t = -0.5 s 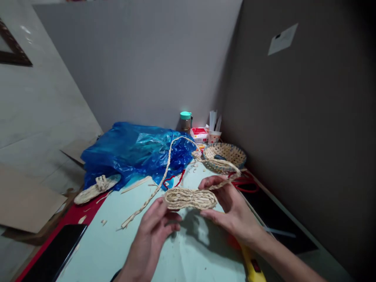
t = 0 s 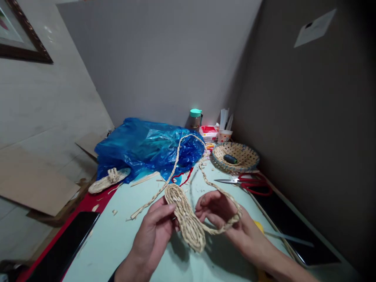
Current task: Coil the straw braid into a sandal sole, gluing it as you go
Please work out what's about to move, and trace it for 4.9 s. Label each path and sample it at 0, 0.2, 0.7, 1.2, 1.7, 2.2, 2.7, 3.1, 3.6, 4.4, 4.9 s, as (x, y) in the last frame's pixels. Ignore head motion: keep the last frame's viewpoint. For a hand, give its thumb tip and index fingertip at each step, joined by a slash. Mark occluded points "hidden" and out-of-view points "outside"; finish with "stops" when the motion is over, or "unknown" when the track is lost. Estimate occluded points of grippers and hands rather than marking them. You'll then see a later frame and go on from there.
coiled straw braid sole: (185, 218) (194, 226) (196, 229) (196, 227) (199, 232) (201, 231) (193, 223) (183, 211) (192, 222) (199, 229) (174, 201)
left hand: (177, 202)/(181, 197) (186, 208)/(190, 204) (192, 210)/(194, 201) (188, 205)/(193, 196) (196, 211)/(200, 202) (197, 212)/(201, 203) (189, 205)/(189, 201) (179, 199)/(179, 194) (187, 203)/(188, 197) (194, 209)/(199, 205) (171, 193)/(171, 190)
right hand: (207, 214)/(202, 208) (201, 213)/(200, 221) (197, 227)/(203, 234) (197, 224)/(204, 225) (201, 213)/(206, 220) (204, 206)/(212, 223) (212, 194)/(204, 195) (232, 177)/(232, 190) (204, 206)/(210, 221) (205, 208)/(211, 221) (232, 177)/(231, 176)

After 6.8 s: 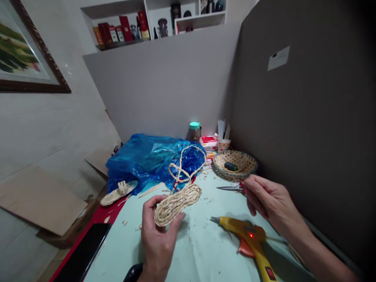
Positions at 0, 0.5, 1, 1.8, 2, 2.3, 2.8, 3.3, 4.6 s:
coiled straw braid sole: (177, 204) (181, 218) (182, 222) (203, 224) (197, 225) (201, 220) (229, 212) (222, 228) (217, 227)
left hand: (181, 208)/(163, 198) (183, 224)/(164, 208) (186, 229)/(166, 212) (182, 218)/(174, 202) (168, 208)/(163, 201) (150, 196)/(147, 196) (137, 192)/(134, 202) (200, 224)/(202, 233) (198, 224)/(199, 239)

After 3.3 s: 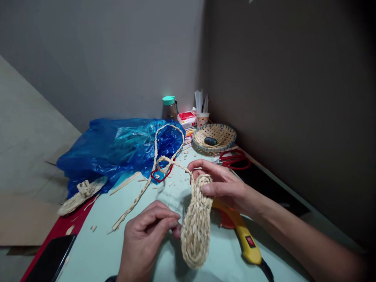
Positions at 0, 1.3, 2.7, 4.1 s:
coiled straw braid sole: (198, 220) (193, 217) (194, 214) (201, 233)
left hand: (175, 215)/(178, 225) (173, 216)/(175, 233) outside unknown
right hand: (202, 191)/(191, 172) (195, 191)/(189, 174) (200, 186)/(197, 168) (207, 196)/(204, 175)

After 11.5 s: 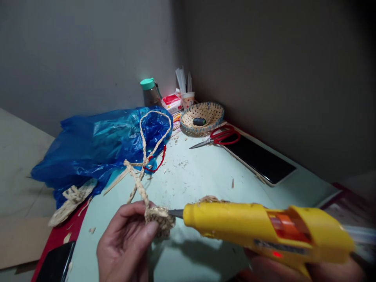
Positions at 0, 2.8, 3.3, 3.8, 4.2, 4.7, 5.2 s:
coiled straw braid sole: (160, 220) (153, 219) (143, 218) (128, 221) (162, 222) (164, 219) (167, 221)
yellow hot glue gun: hidden hidden (208, 165) (195, 166) (183, 167) stops
left hand: (153, 213)/(143, 209) (151, 206)/(145, 200) (141, 206)/(130, 198) (125, 211)/(120, 196) (168, 210)/(166, 201) (172, 211)/(166, 201) (174, 214)/(169, 203)

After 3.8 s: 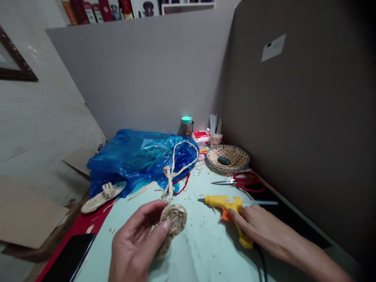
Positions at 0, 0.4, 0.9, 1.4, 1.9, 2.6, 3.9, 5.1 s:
coiled straw braid sole: (170, 227) (192, 241) (193, 240) (193, 243) (192, 245) (192, 240) (187, 237) (186, 231)
yellow hot glue gun: (220, 201) (211, 198) stops
left hand: (172, 217)/(164, 205) (198, 232)/(194, 223) (196, 236)/(191, 224) (197, 240)/(194, 227) (196, 242)/(194, 226) (198, 234)/(200, 229) (190, 225)/(183, 216) (187, 220)/(168, 214)

